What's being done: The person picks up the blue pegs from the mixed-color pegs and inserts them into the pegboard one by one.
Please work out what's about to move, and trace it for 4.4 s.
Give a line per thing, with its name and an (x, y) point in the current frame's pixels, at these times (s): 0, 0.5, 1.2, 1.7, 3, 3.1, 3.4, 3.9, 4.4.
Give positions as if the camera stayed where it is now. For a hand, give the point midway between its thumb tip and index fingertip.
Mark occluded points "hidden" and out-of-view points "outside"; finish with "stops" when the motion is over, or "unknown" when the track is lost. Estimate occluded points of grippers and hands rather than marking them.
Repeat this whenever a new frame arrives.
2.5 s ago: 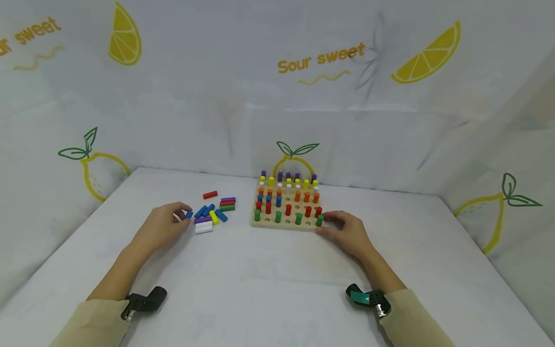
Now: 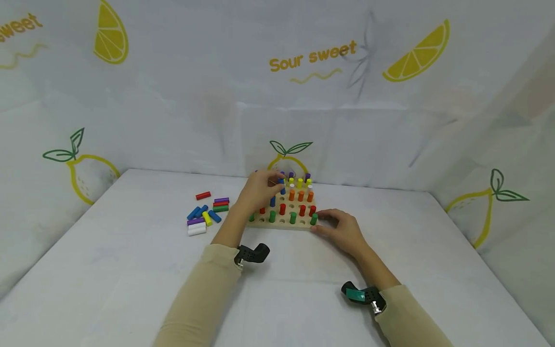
blue peg: (282, 185) (282, 195) (283, 196) stops
left hand: (291, 182) (292, 191) (293, 196) (292, 197) (292, 198) (292, 198) (291, 202) (288, 201) (278, 196)

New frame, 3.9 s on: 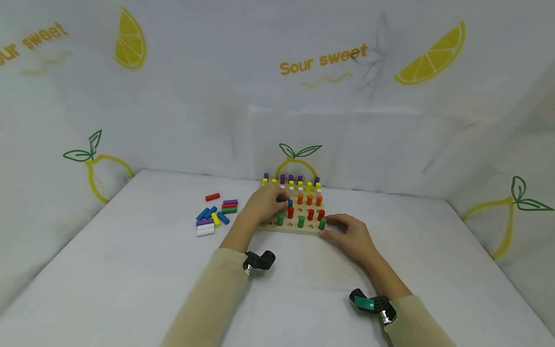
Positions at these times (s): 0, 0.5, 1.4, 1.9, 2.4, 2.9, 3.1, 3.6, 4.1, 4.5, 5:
blue peg: (203, 213) (203, 213) hidden hidden (205, 209) (204, 205) (206, 200) (218, 195) (257, 186) (284, 185) (299, 188)
left hand: (296, 204) (286, 199) (218, 203) (212, 211) (214, 211) (213, 206) (216, 200) (229, 196) (268, 187) (294, 186) (310, 187)

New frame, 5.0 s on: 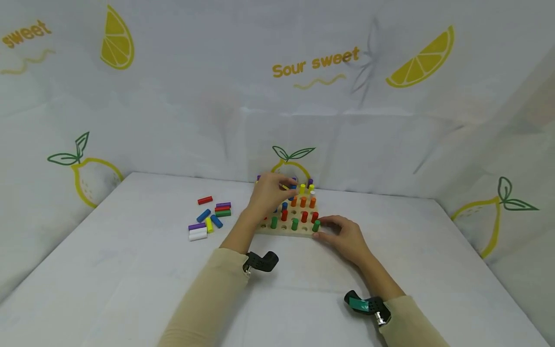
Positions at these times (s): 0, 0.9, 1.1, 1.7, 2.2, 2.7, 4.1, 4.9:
blue peg: (293, 190) (295, 199) (295, 202) (294, 205) (294, 206) (295, 208) (294, 207) hidden
left hand: (304, 189) (308, 196) (307, 197) (307, 199) (307, 199) (307, 203) (305, 207) unknown

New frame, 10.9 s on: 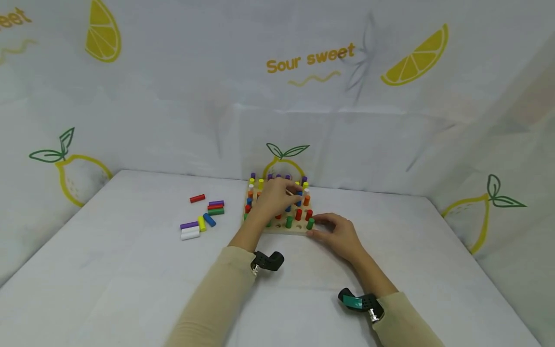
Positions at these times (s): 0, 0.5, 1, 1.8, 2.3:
left hand: (310, 195) (308, 201) (309, 201) (307, 206) unknown

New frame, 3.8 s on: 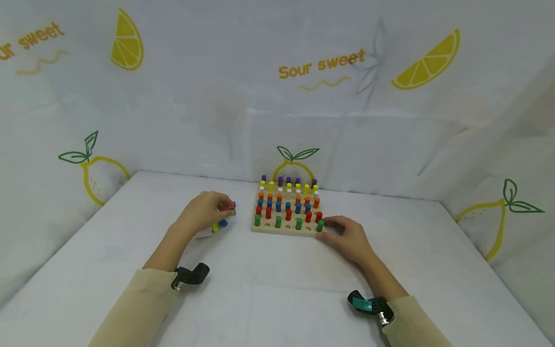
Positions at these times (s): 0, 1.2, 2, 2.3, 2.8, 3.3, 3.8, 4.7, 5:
blue peg: (222, 223) (234, 220) (239, 213) (236, 211) (234, 208) (265, 198) (300, 191) (319, 203) (319, 205)
left hand: (238, 213) (245, 223) (249, 217) (249, 216) (245, 208) (276, 199) (311, 192) (331, 204) (331, 206)

